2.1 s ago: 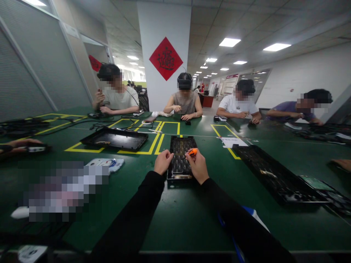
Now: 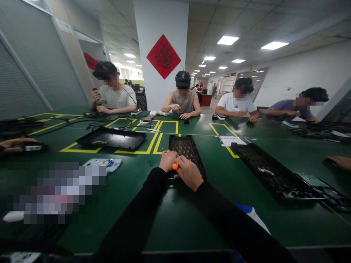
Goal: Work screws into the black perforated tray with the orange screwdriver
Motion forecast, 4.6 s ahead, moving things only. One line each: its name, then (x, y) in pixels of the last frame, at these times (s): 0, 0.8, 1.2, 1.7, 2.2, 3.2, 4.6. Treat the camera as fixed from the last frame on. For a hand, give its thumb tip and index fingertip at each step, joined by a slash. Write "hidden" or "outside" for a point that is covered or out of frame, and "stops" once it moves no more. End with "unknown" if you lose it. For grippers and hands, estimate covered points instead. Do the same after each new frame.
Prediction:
orange screwdriver: (175, 166) (191, 155) (195, 154) (191, 155) (190, 154) (189, 152) (187, 150)
left hand: (179, 159)/(178, 160) (175, 152)/(175, 153) (170, 155)/(173, 150) (171, 154)/(175, 150) (172, 154)/(175, 151) (177, 168)/(177, 168) (179, 167)/(180, 169)
right hand: (178, 167)/(174, 164) (187, 156)/(186, 154) (192, 152)/(191, 154) (188, 154)/(188, 155) (186, 155)/(187, 156) (186, 155)/(186, 151) (185, 157)/(182, 153)

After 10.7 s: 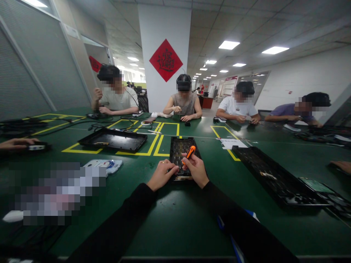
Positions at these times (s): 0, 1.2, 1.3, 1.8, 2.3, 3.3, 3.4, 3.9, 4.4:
left hand: (178, 168)/(177, 174) (178, 169)/(177, 175) (178, 169)/(177, 175) (177, 175)/(178, 176) stops

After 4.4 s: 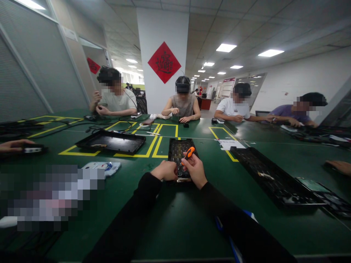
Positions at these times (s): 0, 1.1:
left hand: (176, 178)/(174, 177) (174, 160)/(173, 166)

